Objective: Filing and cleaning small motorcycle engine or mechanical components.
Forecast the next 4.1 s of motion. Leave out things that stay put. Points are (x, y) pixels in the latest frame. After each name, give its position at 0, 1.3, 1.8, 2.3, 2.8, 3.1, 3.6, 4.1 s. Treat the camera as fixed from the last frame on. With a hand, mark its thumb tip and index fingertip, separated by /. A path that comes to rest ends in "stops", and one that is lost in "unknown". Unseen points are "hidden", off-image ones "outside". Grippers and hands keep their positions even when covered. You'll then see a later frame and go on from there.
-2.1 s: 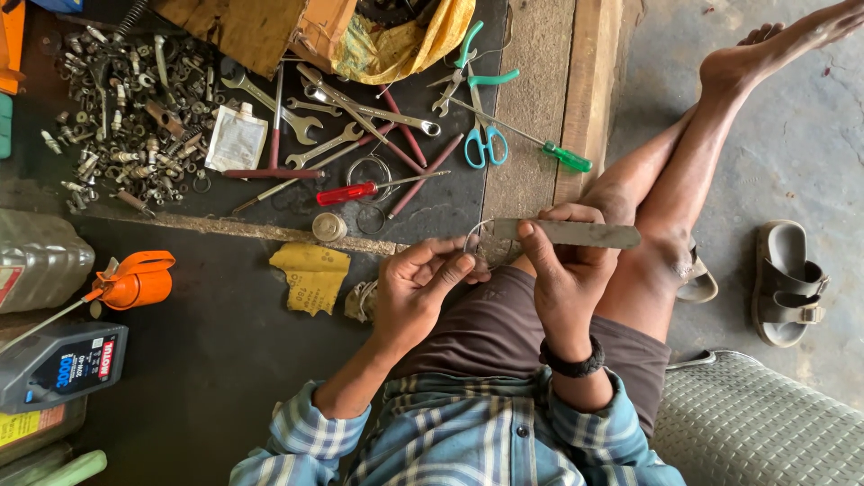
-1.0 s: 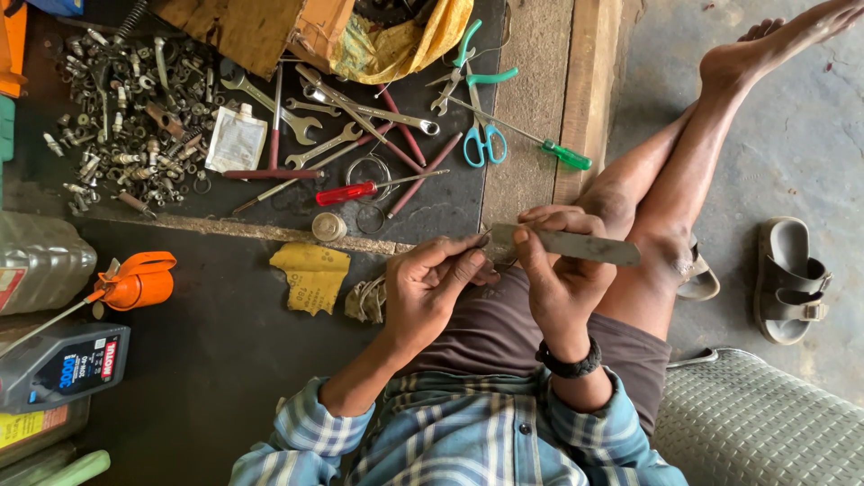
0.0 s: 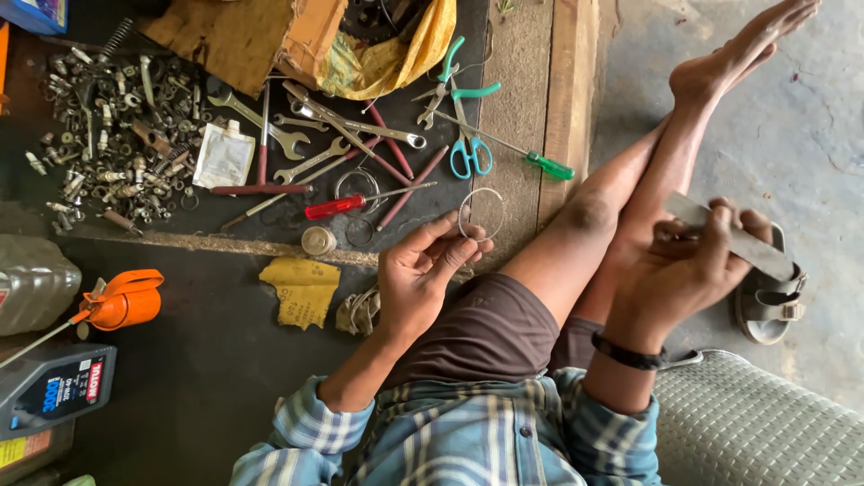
thin metal piston ring: (482, 213) (500, 222) (511, 234) (517, 254) (517, 258) stops
flat grey metal file blade: (730, 236) (690, 213) (660, 217) (587, 237) (588, 248) (587, 248) (589, 250) (593, 254)
left hand: (466, 246)/(464, 213) (475, 248)/(474, 212) (487, 262)/(486, 225) (502, 275)/(503, 237) stops
right hand: (719, 215)/(742, 208) (682, 214)/(688, 211) (648, 218)/(659, 208) (559, 235)/(569, 220) (540, 235)/(544, 237) (539, 237)/(541, 239) stops

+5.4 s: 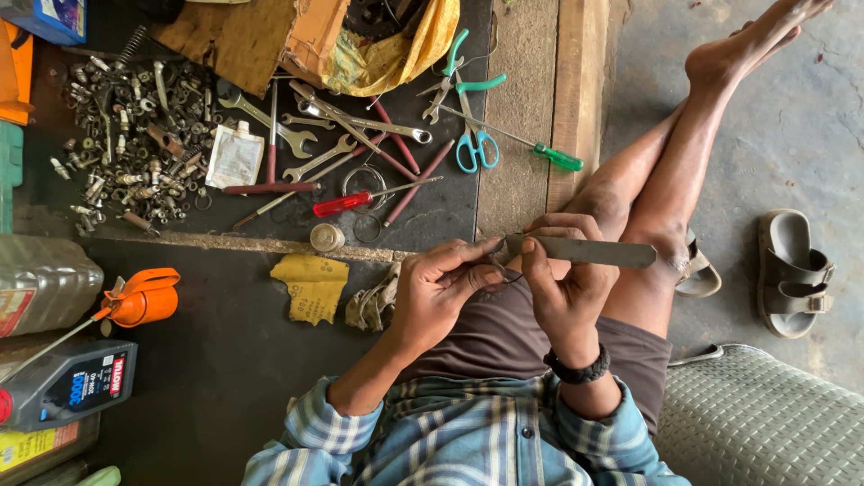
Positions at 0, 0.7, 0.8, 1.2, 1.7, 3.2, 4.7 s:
right hand: (529, 238)/(531, 237) (520, 237)/(525, 237) (516, 238)/(521, 239) (519, 241)/(524, 240) (512, 249)/(517, 245) (531, 234)/(532, 234) (522, 236)/(526, 236)

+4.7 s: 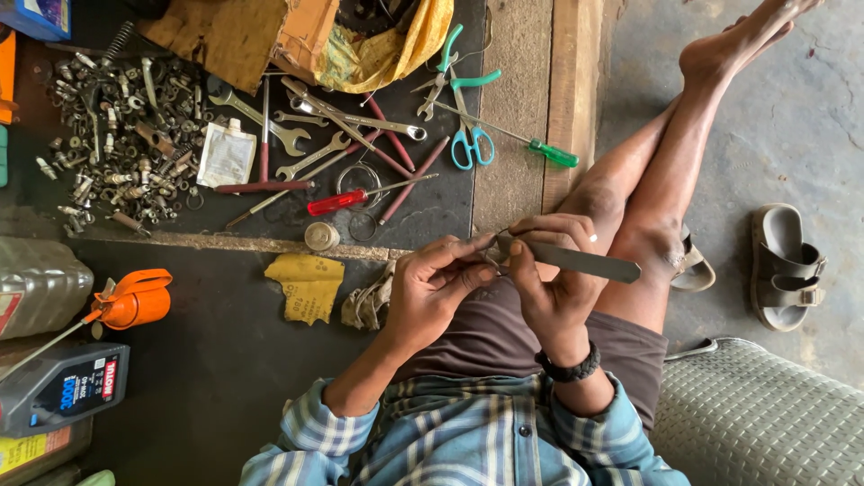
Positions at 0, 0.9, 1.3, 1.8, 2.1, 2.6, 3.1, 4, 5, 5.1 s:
flat grey metal file blade: (570, 259) (567, 263) (573, 256) (571, 256) (565, 261) (627, 211) (623, 213) (584, 229) (563, 249) (565, 244)
left hand: (490, 275)/(491, 236) (490, 275)/(492, 237) (490, 275)/(492, 237) (489, 274)/(491, 236) (488, 274)/(490, 236) (478, 259)/(476, 225) (479, 261)/(478, 231) (486, 270)/(489, 237) (477, 264)/(485, 240) (475, 263)/(483, 240)
right hand: (520, 234)/(524, 233) (515, 236)/(521, 236) (517, 234)/(522, 235) (515, 232)/(521, 232) (515, 234)/(519, 234) (598, 210)/(588, 200) (594, 212)/(584, 205) (532, 225)/(531, 223) (513, 234)/(517, 234) (506, 239)/(512, 237)

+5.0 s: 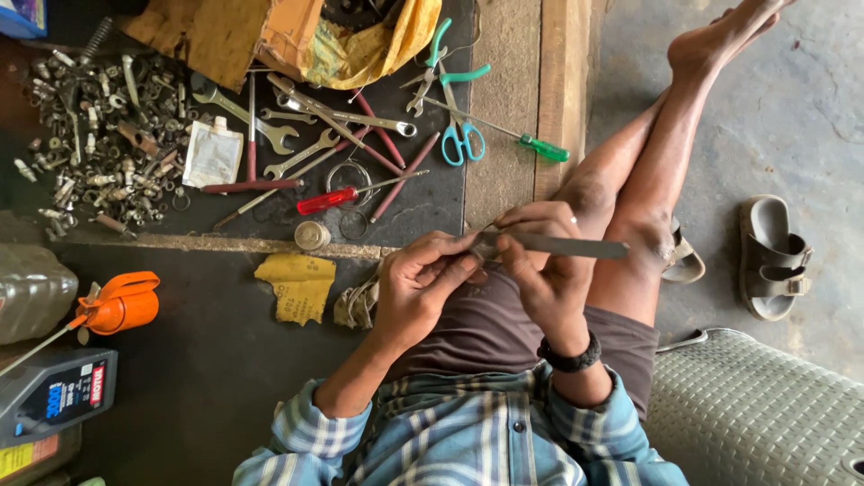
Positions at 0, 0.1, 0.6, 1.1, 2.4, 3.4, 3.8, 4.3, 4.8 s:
flat grey metal file blade: (556, 246) (559, 241) (752, 210) (769, 226) (554, 239) (561, 229) (567, 224) (564, 230) (554, 243)
right hand: (507, 231)/(511, 231) (500, 236)/(506, 234) (743, 200)/(725, 194) (761, 213)/(743, 200) (504, 231)/(508, 230) (507, 233)/(510, 233) (518, 224)/(522, 221) (510, 230)/(515, 231) (505, 232)/(510, 233)

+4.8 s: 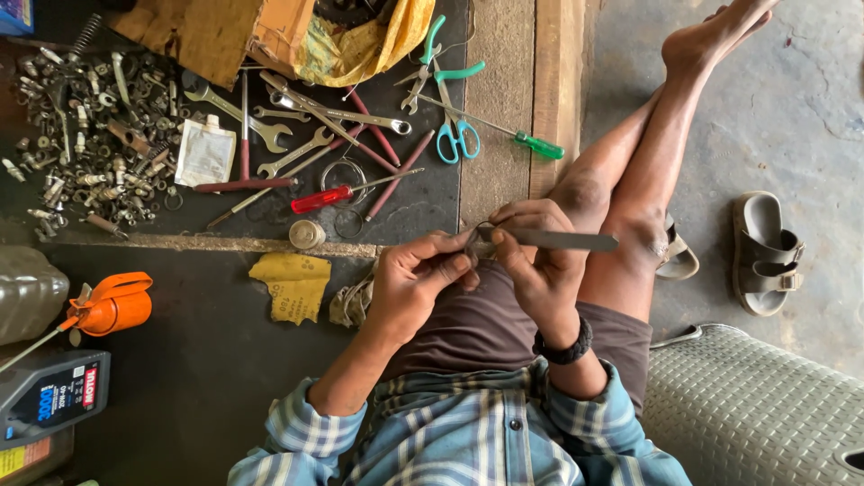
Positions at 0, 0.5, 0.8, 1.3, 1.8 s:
thin metal piston ring: (486, 243) (487, 240) (489, 235) (471, 230) (472, 228)
flat grey metal file blade: (548, 239) (566, 226) (564, 214) hidden hidden
left hand: (467, 260)/(475, 239) (454, 251)/(458, 235) (457, 252)/(461, 237) (441, 236)/(443, 223) (440, 234)/(443, 222)
right hand: (499, 229)/(504, 230) (519, 224)/(520, 226) (523, 211)/(522, 211) (483, 197)/(492, 184) (428, 232)/(424, 245)

